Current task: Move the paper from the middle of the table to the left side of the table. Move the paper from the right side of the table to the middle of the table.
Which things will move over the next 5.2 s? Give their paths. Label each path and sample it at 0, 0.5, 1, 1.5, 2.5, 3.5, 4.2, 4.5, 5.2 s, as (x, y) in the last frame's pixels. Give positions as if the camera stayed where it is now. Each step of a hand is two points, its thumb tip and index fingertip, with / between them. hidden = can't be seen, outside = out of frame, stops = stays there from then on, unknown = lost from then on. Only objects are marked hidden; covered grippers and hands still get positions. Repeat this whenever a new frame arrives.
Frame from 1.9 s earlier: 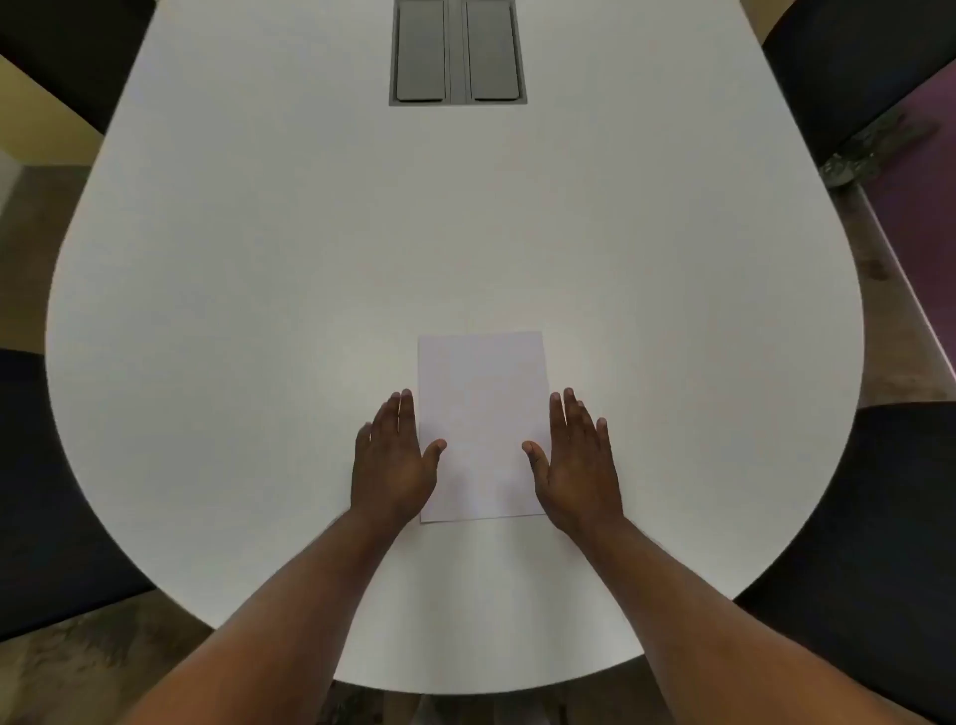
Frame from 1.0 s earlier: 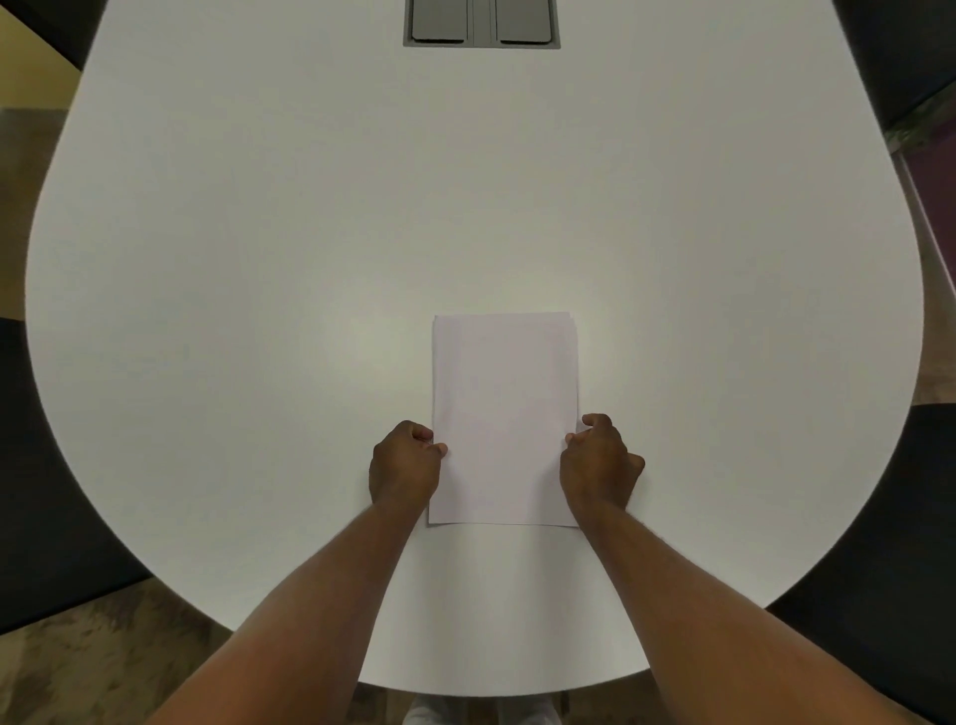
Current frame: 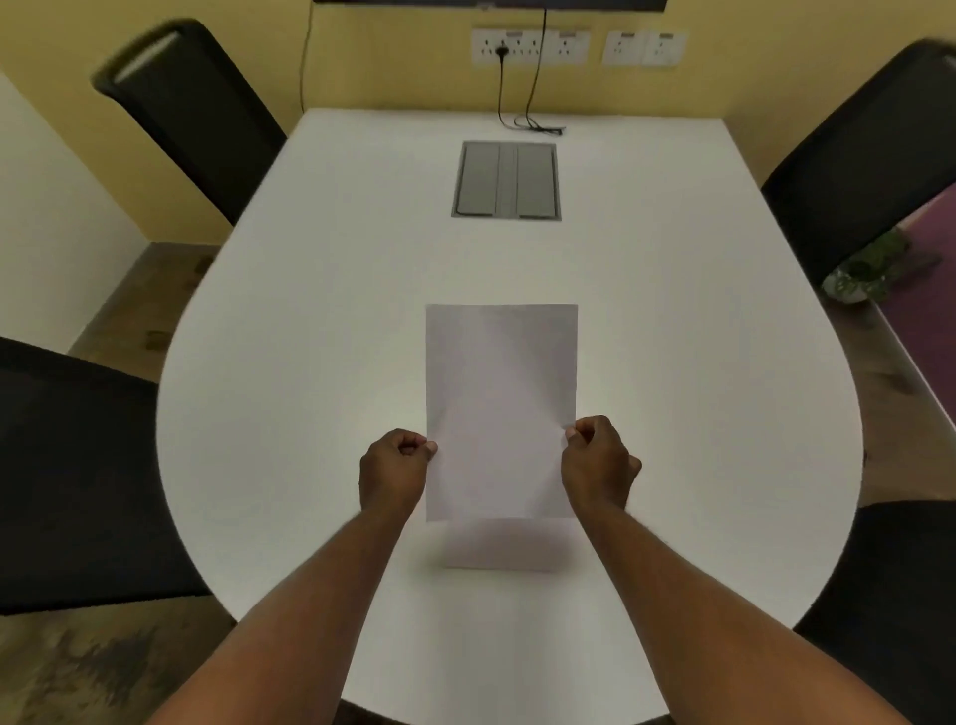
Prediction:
white paper sheet: (500, 413) (343, 314) (18, 280) outside outside outside (283, 69) (317, 123) (328, 165)
left hand: (429, 442)/(425, 445) (246, 375)/(248, 386) outside outside outside outside (274, 55)/(272, 58) (312, 108)/(311, 111) (329, 148)/(327, 152)
right hand: (578, 430)/(573, 432) (450, 323)/(447, 320) (176, 293)/(168, 288) outside outside (142, 42)/(136, 33) (278, 104)/(283, 101) (306, 146)/(311, 146) (316, 182)/(318, 185)

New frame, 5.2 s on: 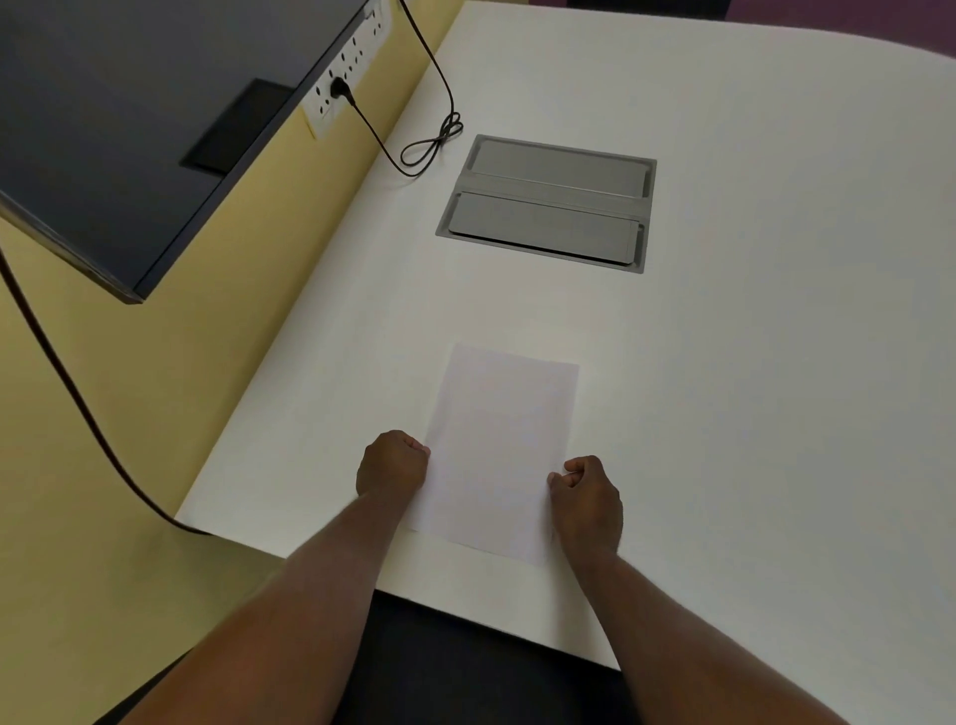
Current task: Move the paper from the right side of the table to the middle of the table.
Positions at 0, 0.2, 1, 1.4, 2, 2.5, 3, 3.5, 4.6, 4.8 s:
left hand: (419, 451)/(421, 459) (417, 457)/(417, 459) (433, 450)/(403, 413) (501, 463)/(448, 397) (898, 570)/(759, 443) outside outside outside outside outside
right hand: (556, 477)/(565, 471) (555, 478)/(563, 474) (562, 480)/(595, 426) (639, 507)/(680, 421) outside outside outside outside outside outside

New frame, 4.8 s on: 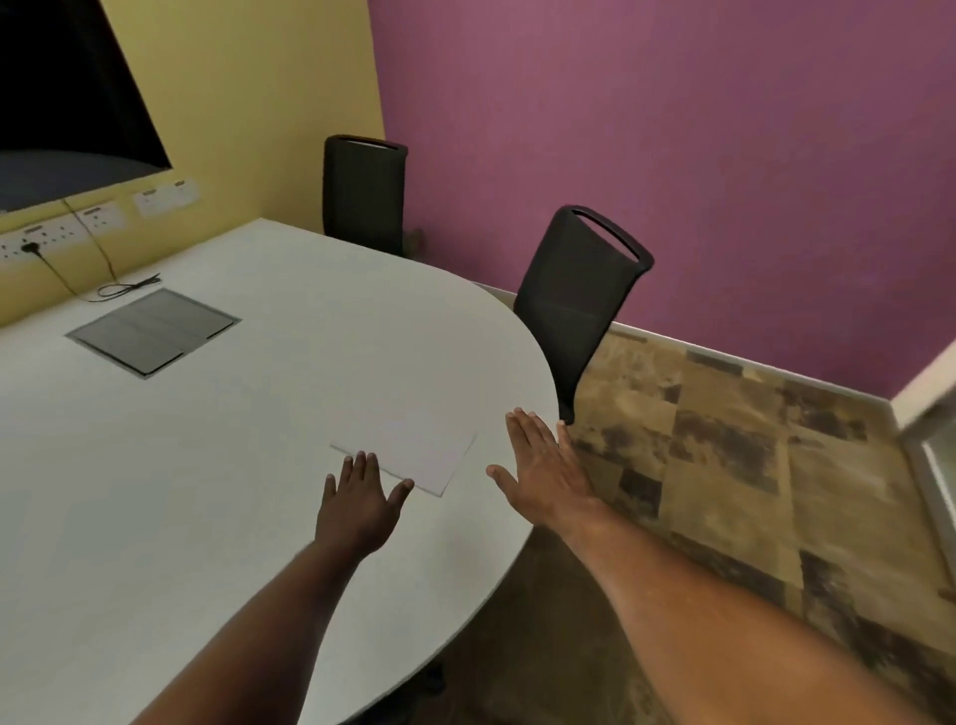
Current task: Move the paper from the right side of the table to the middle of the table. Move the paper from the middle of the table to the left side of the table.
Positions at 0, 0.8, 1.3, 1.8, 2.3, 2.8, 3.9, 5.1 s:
white paper sheet: (406, 445) (406, 445) (406, 445) (410, 439) (421, 431) (421, 419) (347, 401) (195, 542)
left hand: (405, 476)/(366, 450) (400, 447)/(360, 455) (415, 446)/(392, 468) (408, 455)/(401, 466) (403, 450)/(402, 459) (406, 440)/(407, 444) (322, 436)/(321, 440) (90, 588)/(79, 604)
right hand: (495, 455)/(515, 405) (443, 390)/(436, 371) (442, 408)/(439, 395) (445, 411)/(443, 401) (453, 399)/(448, 401) (456, 391)/(452, 394) (403, 378)/(404, 382) (278, 536)/(283, 540)

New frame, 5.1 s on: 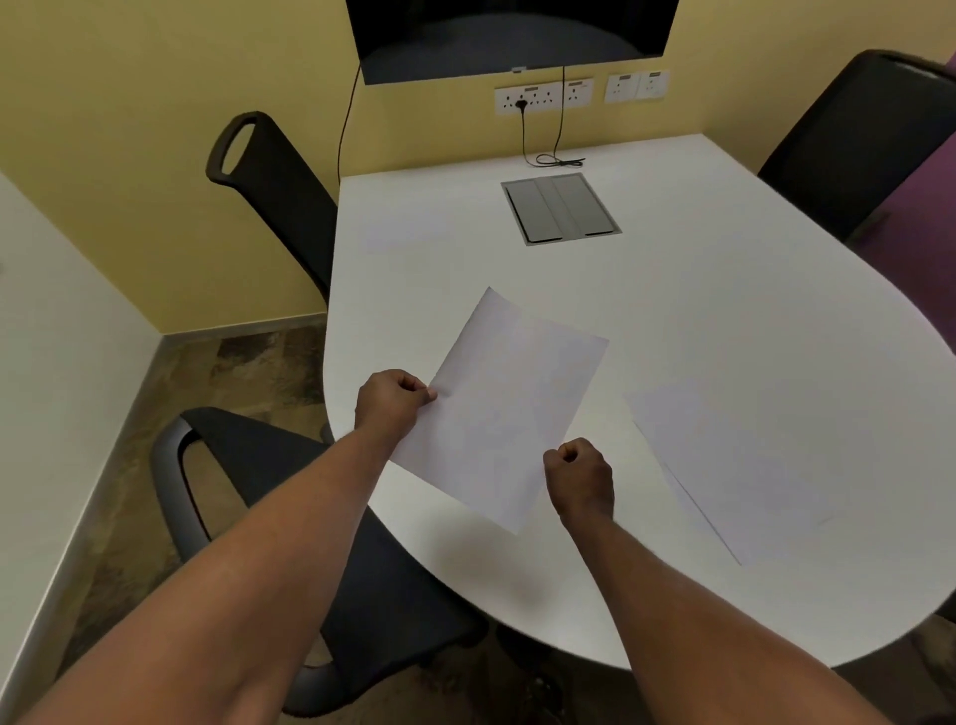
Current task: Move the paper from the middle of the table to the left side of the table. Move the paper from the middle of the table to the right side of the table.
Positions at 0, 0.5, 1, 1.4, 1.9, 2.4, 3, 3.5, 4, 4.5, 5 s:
white paper sheet: (500, 410) (486, 416) (481, 444) (485, 450) stops
left hand: (435, 390)/(425, 396) (426, 395)/(418, 400) (432, 418)/(425, 419) (441, 425)/(434, 425) (442, 430)/(433, 428) (444, 426)/(433, 425) (490, 445)/(472, 426) (564, 488)/(540, 453) (664, 582)/(629, 527) (747, 566)/(701, 517) (792, 516)/(732, 493)
right hand: (554, 458)/(556, 465) (521, 465)/(521, 471) (505, 487)/(505, 492) (510, 487)/(510, 491) (513, 489)/(516, 491) (519, 491)/(522, 494) (568, 490)/(592, 463) (621, 510)/(638, 465) (717, 567)/(725, 504) (810, 522)/(807, 466) (813, 481)/(802, 442)

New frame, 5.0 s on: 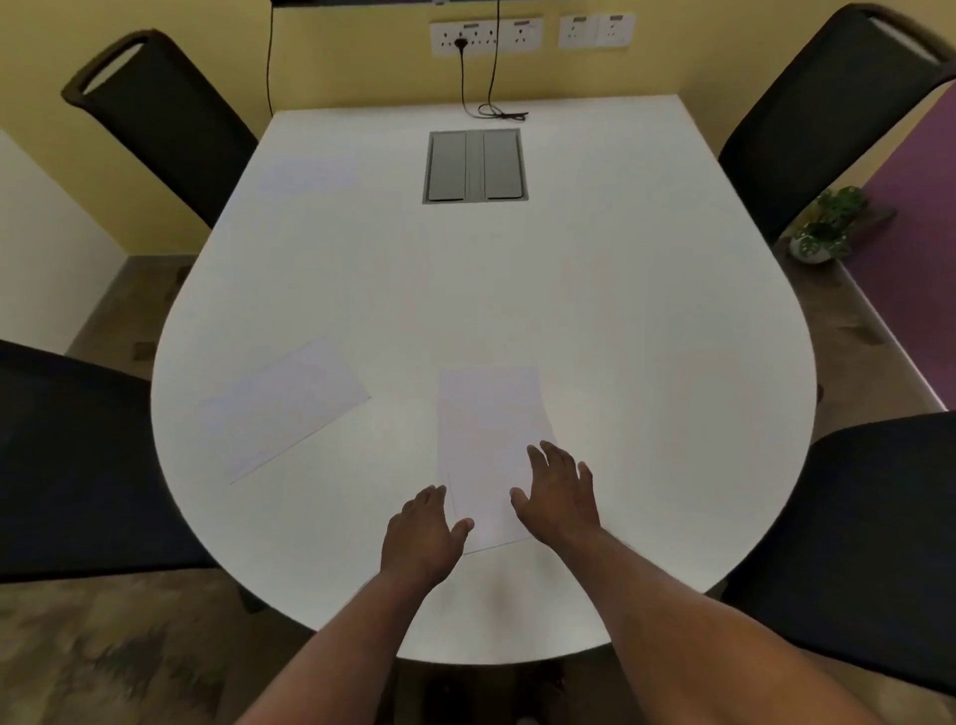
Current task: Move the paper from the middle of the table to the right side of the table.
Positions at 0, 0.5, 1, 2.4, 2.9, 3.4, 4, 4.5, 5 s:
white paper sheet: (493, 445) (493, 445) (494, 446) (559, 414) (632, 383) (706, 380) (701, 400) (682, 415) (649, 419)
left hand: (468, 515)/(439, 483) (476, 487)/(446, 478) (473, 483)/(439, 475) (498, 451)/(488, 419) (598, 445)/(574, 417) (706, 450)/(668, 430) (698, 463)/(660, 447) (686, 464)/(652, 458) (653, 460)/(623, 458)
right hand: (518, 484)/(535, 444) (542, 479)/(563, 449) (543, 480)/(558, 451) (655, 437)/(641, 422) (749, 384)/(734, 375) (818, 341)/(800, 341) (787, 370)/(773, 376) (744, 381)/(737, 387) (701, 386)/(696, 391)

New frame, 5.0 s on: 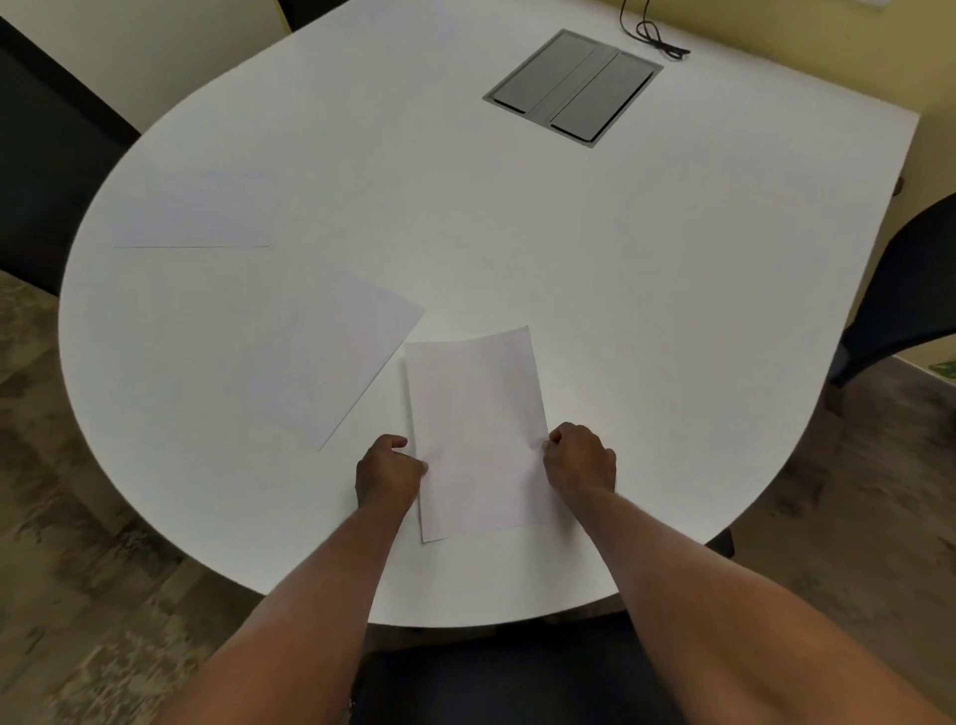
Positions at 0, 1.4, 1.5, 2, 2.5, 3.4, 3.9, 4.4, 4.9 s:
white paper sheet: (481, 435) (486, 457) stops
left hand: (424, 470)/(406, 448) (357, 517)/(330, 459) (336, 521)/(308, 460) (123, 592)/(121, 491) outside (205, 342)/(215, 302) (268, 325)/(262, 315) (271, 322)/(261, 316) (256, 326)/(260, 333)
right hand: (557, 441)/(553, 443) (516, 485)/(540, 437) (502, 494)/(527, 440) (316, 565)/(368, 493) (143, 538)/(204, 465) (294, 375)/(341, 354) (328, 371)/(373, 362) (329, 373)/(369, 358) (343, 377)/(356, 372)

